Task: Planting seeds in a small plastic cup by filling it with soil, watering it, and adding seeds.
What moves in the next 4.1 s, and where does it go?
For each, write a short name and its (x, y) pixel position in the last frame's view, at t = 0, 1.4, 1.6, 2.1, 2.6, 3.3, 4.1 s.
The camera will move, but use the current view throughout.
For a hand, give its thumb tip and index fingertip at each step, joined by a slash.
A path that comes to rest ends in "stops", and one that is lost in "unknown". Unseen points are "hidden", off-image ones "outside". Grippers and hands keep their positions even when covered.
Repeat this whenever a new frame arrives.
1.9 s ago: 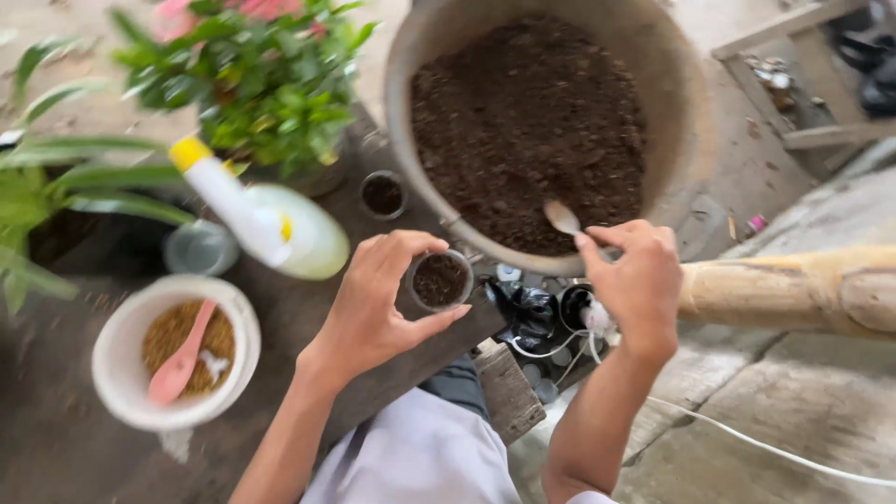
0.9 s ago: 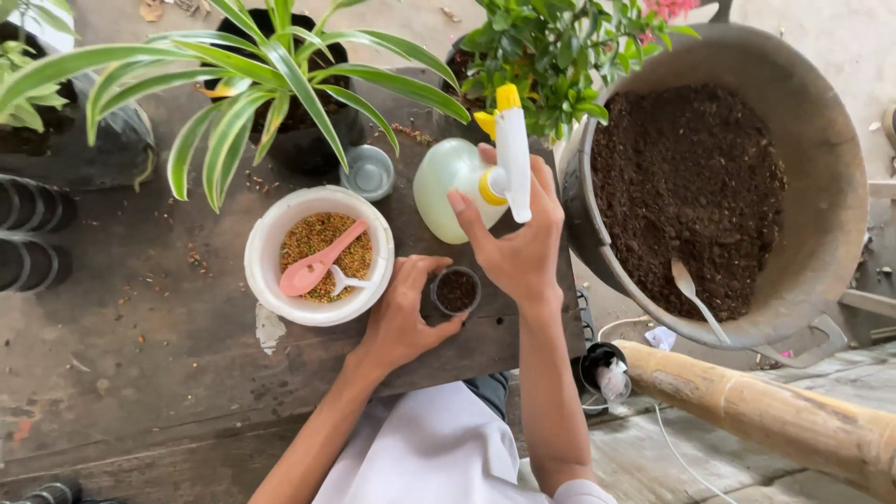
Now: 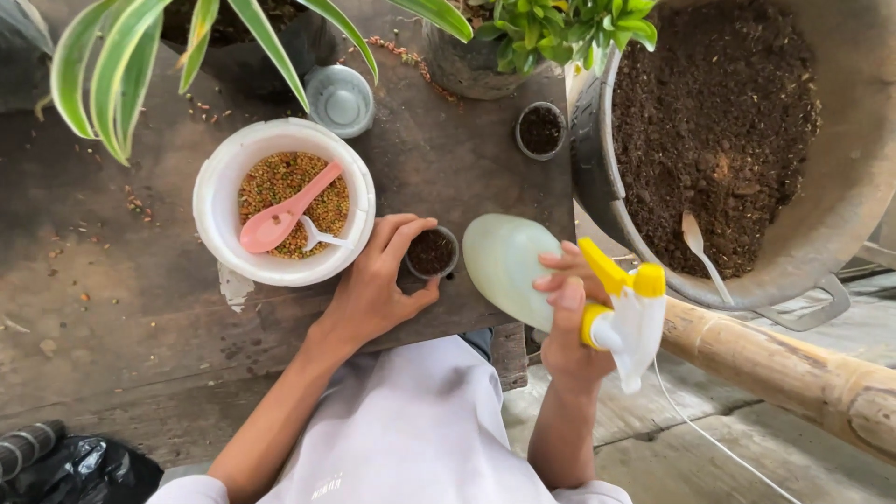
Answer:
small plastic cup of soil: (431, 252) (468, 212) stops
spray bottle with white and yellow trigger: (553, 287) (619, 335) (598, 357) (571, 343) (542, 355) (538, 329) (535, 330)
left hand: (428, 276)/(436, 221) (573, 394)/(595, 275) (560, 416)/(591, 307) (535, 410)/(554, 327) (537, 403)/(552, 356) (543, 379)/(562, 325) (543, 378)/(557, 329)
right hand: (568, 287)/(555, 287) (646, 336)/(631, 271) (610, 310)/(601, 272) (554, 275)/(541, 251) (474, 290)/(473, 268) (484, 245)/(482, 240) (480, 244)/(479, 238)

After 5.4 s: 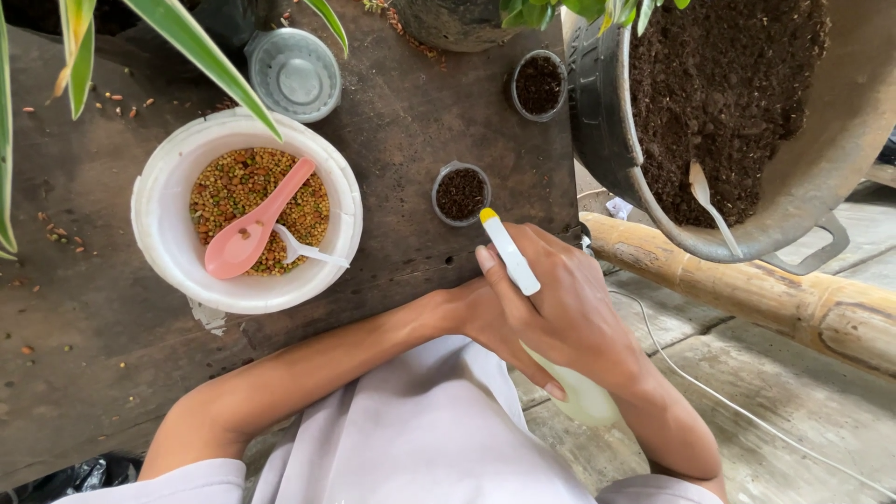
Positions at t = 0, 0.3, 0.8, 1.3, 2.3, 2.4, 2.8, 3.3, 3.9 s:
small plastic cup of soil: (461, 193) (461, 193) (461, 193) (461, 193) (461, 193) (461, 193) (454, 207) (436, 251) (439, 244)
spray bottle with white and yellow trigger: (552, 336) (557, 352) (559, 351) (562, 348) (684, 355) (660, 321) (638, 310) (583, 239) (454, 94)
left hand: (554, 393)/(582, 325) (539, 409)/(587, 343) (542, 406)/(581, 334) (549, 403)/(586, 324) (526, 304)/(504, 266) (501, 249)/(466, 194) (489, 233)/(467, 190) (460, 276)/(435, 239) (461, 262)/(439, 227)
right hand: (486, 256)/(487, 232) (488, 268)/(488, 263) (491, 260)/(521, 285) (500, 253)/(507, 260) (798, 383)/(753, 391) (753, 342)/(752, 296) (720, 348)/(739, 304) (640, 256)/(668, 209) (486, 36)/(468, 25)

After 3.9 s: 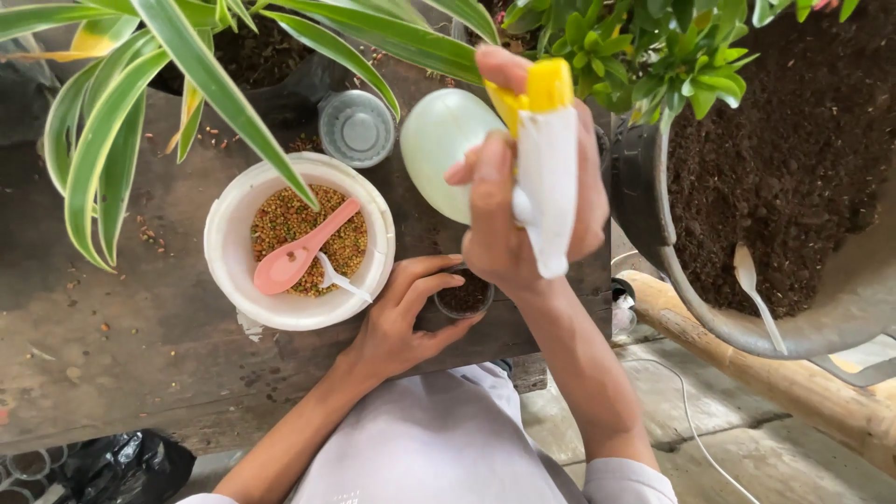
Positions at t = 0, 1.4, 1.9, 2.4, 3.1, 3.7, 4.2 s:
small plastic cup of soil: (462, 291) (514, 183) (528, 169) stops
spray bottle with white and yellow trigger: (483, 165) (448, 124) stops
stack of clear plastic cups: (356, 129) (356, 129) (356, 129) (356, 129) (356, 129) (335, 147) (414, 276)
left hand: (477, 313)/(459, 278) (523, 215)/(521, 181) (537, 200)/(538, 166) (498, 295)/(483, 262) (383, 301)/(354, 266) (371, 280)/(321, 224) (450, 325)/(403, 256)
right hand: (498, 134)/(488, 121) (594, 212)/(630, 178) unknown

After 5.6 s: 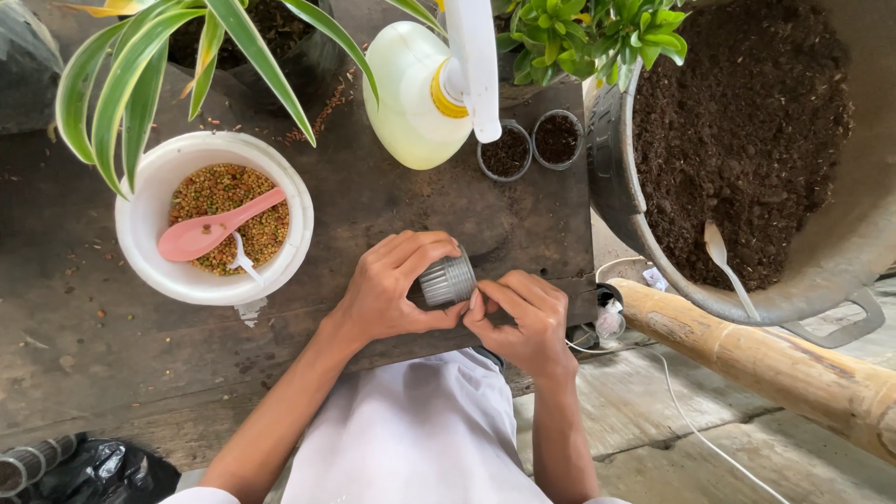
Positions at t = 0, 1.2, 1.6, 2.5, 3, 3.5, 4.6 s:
stack of clear plastic cups: (445, 277) (404, 215) (378, 188) (365, 189) stops
empty clear plastic cup: hidden (514, 258) (480, 270) (472, 274) (463, 275) (476, 258) (456, 236)
left hand: (472, 301)/(464, 255) (433, 238)/(385, 206) (408, 218)/(361, 170) (486, 305)/(468, 247) (465, 308)/(456, 255) (481, 293)/(468, 234) (445, 237)/(453, 218)
right hand: (479, 289)/(476, 291) (517, 287)/(515, 286) (476, 301)/(474, 297) (545, 267)/(535, 253) (538, 282)/(525, 269) (436, 120)/(488, 80) (400, 25)/(415, 79)

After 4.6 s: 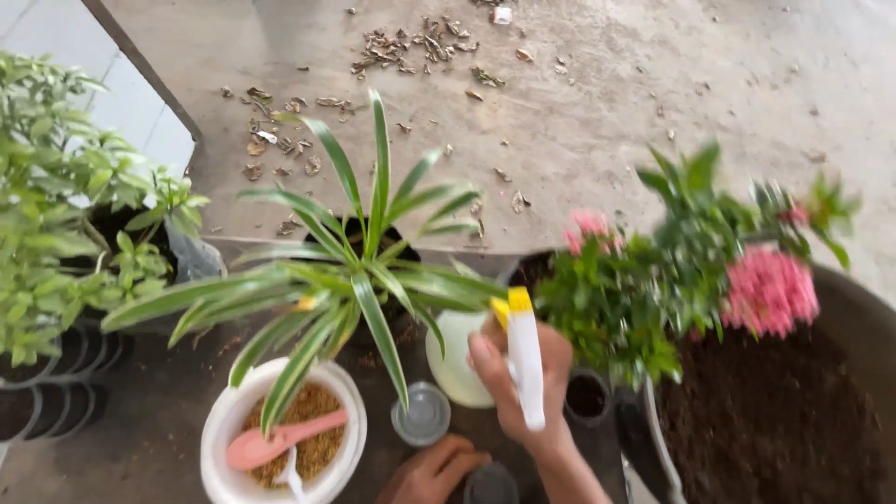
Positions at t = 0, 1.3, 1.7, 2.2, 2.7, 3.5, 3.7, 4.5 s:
spray bottle with white and yellow trigger: (479, 357) (469, 354) (471, 350) (466, 349) (470, 370) outside outside outside
empty clear plastic cup: (490, 486) outside outside outside outside outside outside (607, 469)
left hand: (480, 488)/(489, 466) outside outside outside/(514, 489) outside/(484, 471) outside/(493, 472) outside/(494, 488) (582, 445)/(640, 477)
right hand: (473, 340)/(478, 371) (477, 367)/(474, 396) (475, 358)/(467, 391) (474, 366)/(484, 344) (513, 392)/(531, 324) outside outside outside

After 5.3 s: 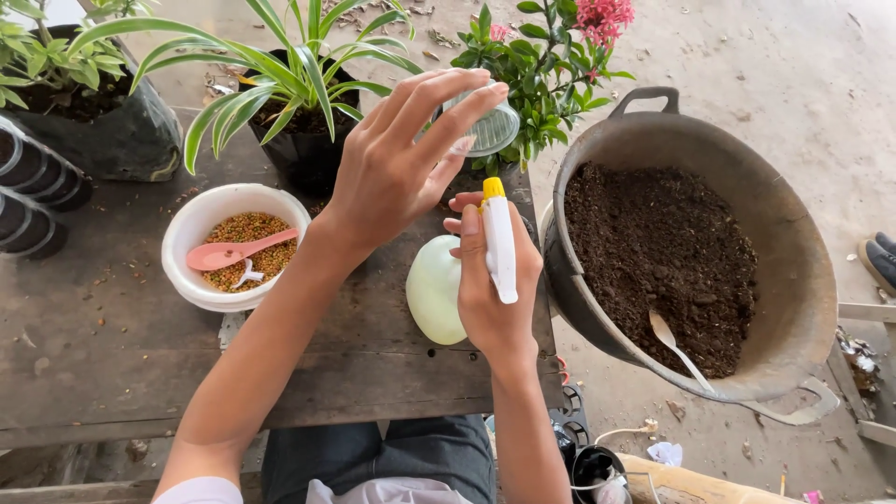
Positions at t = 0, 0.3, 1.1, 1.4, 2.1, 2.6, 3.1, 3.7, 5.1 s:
spray bottle with white and yellow trigger: (452, 280) (450, 279) (448, 278) (450, 279) (448, 278) (402, 223) (374, 168) (365, 175) (437, 195)
empty clear plastic cup: (482, 122) (487, 132) (483, 127) (474, 140) (446, 144) (355, 335) (364, 327) (374, 329) (408, 331)
left hand: (454, 122)/(495, 93) (457, 135)/(501, 98) (460, 136)/(495, 90) (458, 166)/(486, 99) (446, 179)/(444, 100) (376, 352)/(338, 305) (382, 347)/(352, 300) (391, 349)/(362, 300) (419, 351)/(405, 300)
right hand: (467, 216)/(454, 207) (467, 218)/(453, 201) (467, 212)/(454, 202) (468, 211)/(454, 202) (468, 222)/(460, 201) (427, 153)/(417, 133) (390, 85)/(386, 64) (376, 91)/(371, 71) (448, 224)/(479, 165)

